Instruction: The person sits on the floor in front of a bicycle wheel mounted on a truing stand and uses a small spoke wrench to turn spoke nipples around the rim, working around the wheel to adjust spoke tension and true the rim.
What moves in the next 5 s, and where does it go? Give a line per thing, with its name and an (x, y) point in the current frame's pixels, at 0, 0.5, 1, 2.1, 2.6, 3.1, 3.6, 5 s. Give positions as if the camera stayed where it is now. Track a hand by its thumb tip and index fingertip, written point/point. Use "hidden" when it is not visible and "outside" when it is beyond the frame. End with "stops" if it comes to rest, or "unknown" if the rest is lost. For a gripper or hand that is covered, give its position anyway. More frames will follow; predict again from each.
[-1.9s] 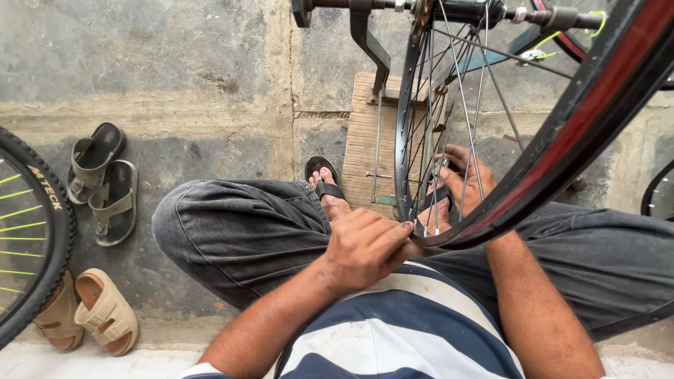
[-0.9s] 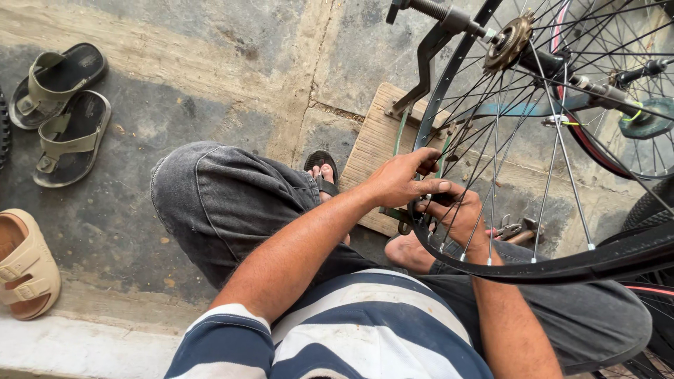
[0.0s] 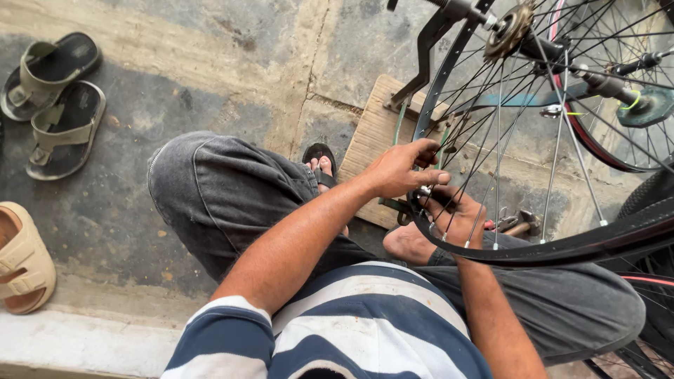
black bicycle wheel with red rim tape and sprocket: (542, 68) (540, 65) (542, 74) (549, 60) (528, 42) (497, 39) (645, 57) (556, 91)
small round silver spoke wrench: (425, 193) (428, 191) (431, 189) (431, 185) hidden hidden hidden (440, 189)
left hand: (443, 179)/(435, 146) (446, 176)/(437, 143) (450, 175)/(442, 142) (438, 168)/(441, 158) (421, 198)/(430, 190) (413, 170)/(410, 151) (515, 225)/(513, 196) (469, 256)/(465, 235)
right hand: (428, 199)/(430, 190) (433, 189)/(433, 173) (435, 188)/(431, 186) (429, 187)/(426, 172) (427, 202)/(424, 190) (418, 177)/(417, 174) (445, 175)/(441, 163) (447, 186)/(449, 178)

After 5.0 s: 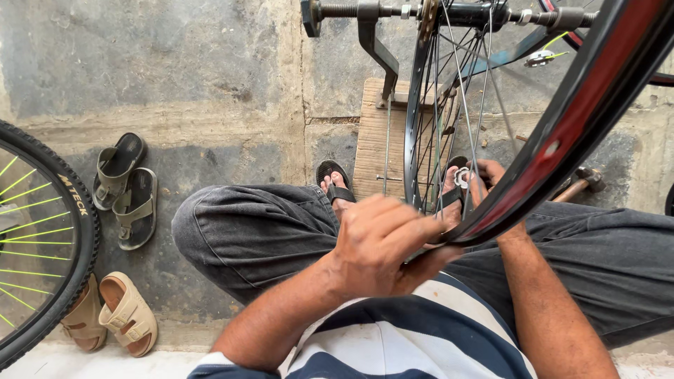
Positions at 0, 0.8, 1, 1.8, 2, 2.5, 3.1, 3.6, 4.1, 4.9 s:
black bicycle wheel with red rim tape and sprocket: (490, 53) (486, 54) (489, 53) (494, 49) (497, 49) (498, 47) (498, 46) (505, 40) (502, 38) (509, 54)
small round silver spoke wrench: (462, 178) (467, 176) (465, 175) (463, 176) (463, 177) (462, 177) (461, 176) (439, 168) (430, 173) (425, 169)
left hand: (453, 251)/(438, 231) (385, 165)/(372, 161) (384, 169)/(374, 183) (389, 174)/(384, 173) (387, 175)/(382, 180) (390, 176)/(387, 174) (386, 160)/(380, 156) (417, 149)/(420, 137) (429, 154)/(436, 143) (427, 161)/(417, 120)
right hand: (468, 173)/(471, 164) (473, 170)/(473, 162) (473, 171)/(472, 163) (468, 171)/(468, 162) (469, 172)/(470, 164) (469, 172)/(469, 162) (467, 172)/(468, 163) (440, 167)/(440, 151) (424, 176)/(436, 168) (418, 173)/(422, 165)

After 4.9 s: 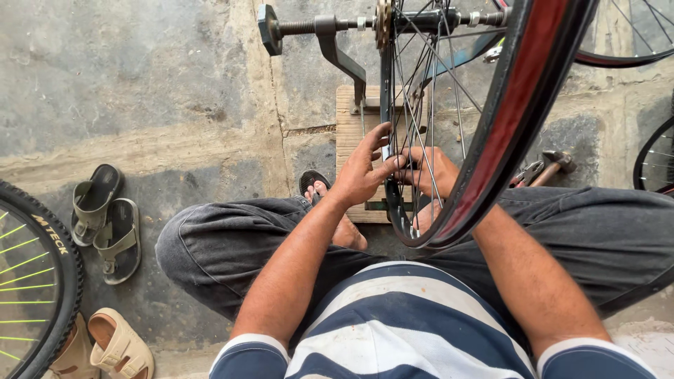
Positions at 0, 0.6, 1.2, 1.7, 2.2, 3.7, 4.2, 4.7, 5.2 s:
black bicycle wheel with red rim tape and sprocket: (463, 53) (462, 55) (464, 60) (451, 62) (460, 55) (448, 33) (443, 30) (447, 32) (449, 27)
small round silver spoke wrench: (401, 168) (400, 170) (400, 174) (411, 161) (428, 163) (417, 180) (411, 176) (411, 178) (414, 183)
left hand: (401, 161)/(387, 123) (402, 162)/(388, 123) (402, 161)/(387, 122) (390, 182)/(390, 174) (394, 232)/(392, 209) (384, 134)/(384, 129) (381, 135)/(380, 131) (389, 138)/(386, 135) (390, 139)/(387, 134)
right hand: (396, 173)/(398, 164) (389, 179)/(406, 169) (394, 183)/(404, 173) (415, 159)/(410, 147) (430, 160)/(427, 150) (414, 178)/(416, 169) (411, 185)/(408, 167) (420, 178)/(411, 164) (414, 181)/(418, 172)

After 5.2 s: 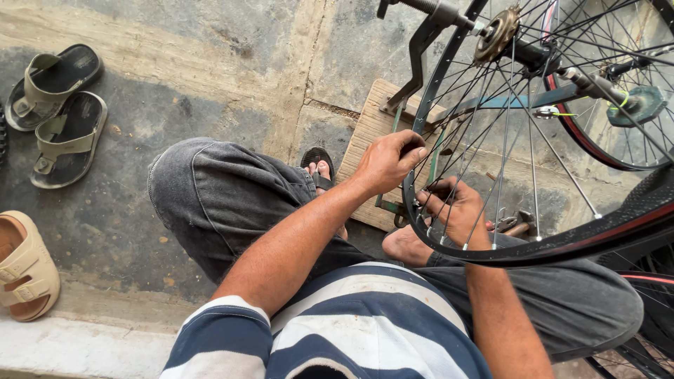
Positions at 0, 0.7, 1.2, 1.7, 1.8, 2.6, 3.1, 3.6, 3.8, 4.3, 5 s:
black bicycle wheel with red rim tape and sprocket: (527, 72) (524, 80) (518, 97) (520, 103) (520, 104) (516, 108) (517, 107) (521, 108) (526, 105) (528, 110) (524, 113)
small round silver spoke wrench: (421, 199) (423, 195) (410, 187) (414, 190) (414, 190) (415, 190) (416, 191) (413, 188) (430, 178) hidden hidden
left hand: (424, 150)/(420, 145) (421, 151)/(417, 145) (418, 159)/(414, 136) (428, 176)/(423, 132) (428, 178)/(423, 132) (425, 179)/(421, 132) (426, 178)/(421, 132) (428, 180)/(423, 131) (431, 182)/(424, 134) (440, 190)/(432, 151) (437, 190)/(430, 148)
right hand: (424, 198)/(428, 190) (418, 199)/(425, 190) (413, 198)/(410, 181) (409, 199)/(416, 185) (411, 198)/(415, 183) (413, 193)/(412, 183) (408, 194)/(413, 182) (410, 192)/(407, 184) (429, 179)/(433, 165) (417, 190)/(416, 183) (403, 192)/(407, 181)

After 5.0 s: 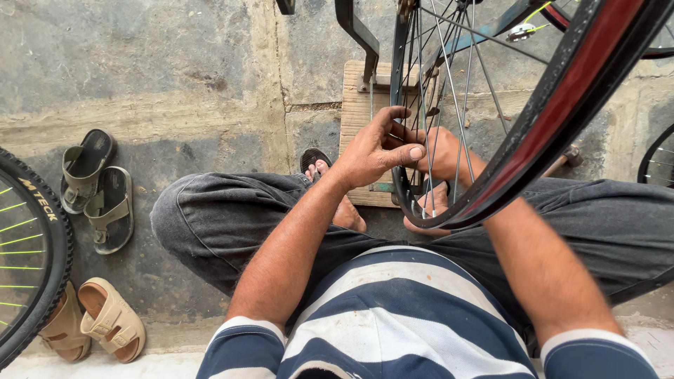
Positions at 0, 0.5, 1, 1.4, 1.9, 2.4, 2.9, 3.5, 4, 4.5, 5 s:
black bicycle wheel with red rim tape and sprocket: (487, 40) (489, 37) (489, 38) (491, 30) (488, 30) (485, 33) (482, 30) (477, 1) outside outside outside
small round silver spoke wrench: hidden hidden hidden hidden (427, 138) (437, 145) (434, 147) (416, 148) (421, 155) (427, 163) (432, 179)
left hand: (418, 152)/(408, 111) (419, 153)/(410, 111) (419, 152)/(409, 111) (420, 154)/(409, 112) (432, 178)/(425, 157) (401, 217)/(400, 195) (406, 217)/(406, 200) (410, 131)/(410, 119) (422, 158)/(417, 136) (435, 170)/(424, 151) (447, 192)/(430, 169)
right hand: (401, 163)/(405, 151) (409, 158)/(414, 148) (398, 167)/(412, 154) (400, 162)/(407, 156) (431, 140)/(428, 126) (442, 142)/(441, 130) (438, 145)/(435, 136) (417, 144)/(418, 140) (420, 205)/(427, 188) (430, 213)/(435, 200) (448, 215)/(452, 198)

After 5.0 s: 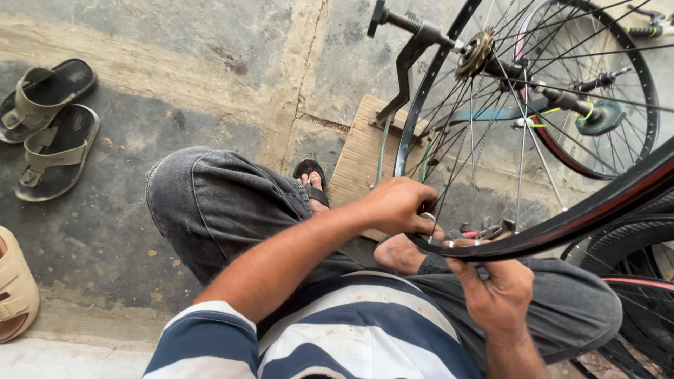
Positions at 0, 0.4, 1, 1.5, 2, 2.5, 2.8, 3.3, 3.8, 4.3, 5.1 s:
black bicycle wheel with red rim tape and sprocket: (508, 79) (512, 83) (507, 91) (504, 94) (502, 99) (506, 88) (514, 79) (480, 73) (473, 69) (477, 72) (507, 108)
small round silver spoke wrench: (427, 221) (443, 232) (437, 234) (452, 225) (417, 210) (417, 214) hidden hidden hidden hidden (401, 185)
left hand: (438, 236)/(425, 212) (441, 236)/(465, 225) (431, 193)/(426, 184) (429, 195)/(428, 187) (426, 196)/(426, 189) (417, 227)/(428, 214) (408, 219)/(414, 211) (399, 200)/(397, 179) (416, 174)/(423, 164) (412, 180)/(412, 169) (400, 254)/(408, 229)
right hand: (449, 254)/(456, 241) (487, 255)/(492, 244) (445, 241)/(440, 220) (459, 228)/(460, 212) (417, 216)/(421, 206) (416, 254)/(419, 237) (414, 246)/(412, 239) (415, 201)/(410, 189) (414, 193)/(409, 189) (404, 201)/(403, 198) (407, 188)/(402, 177)

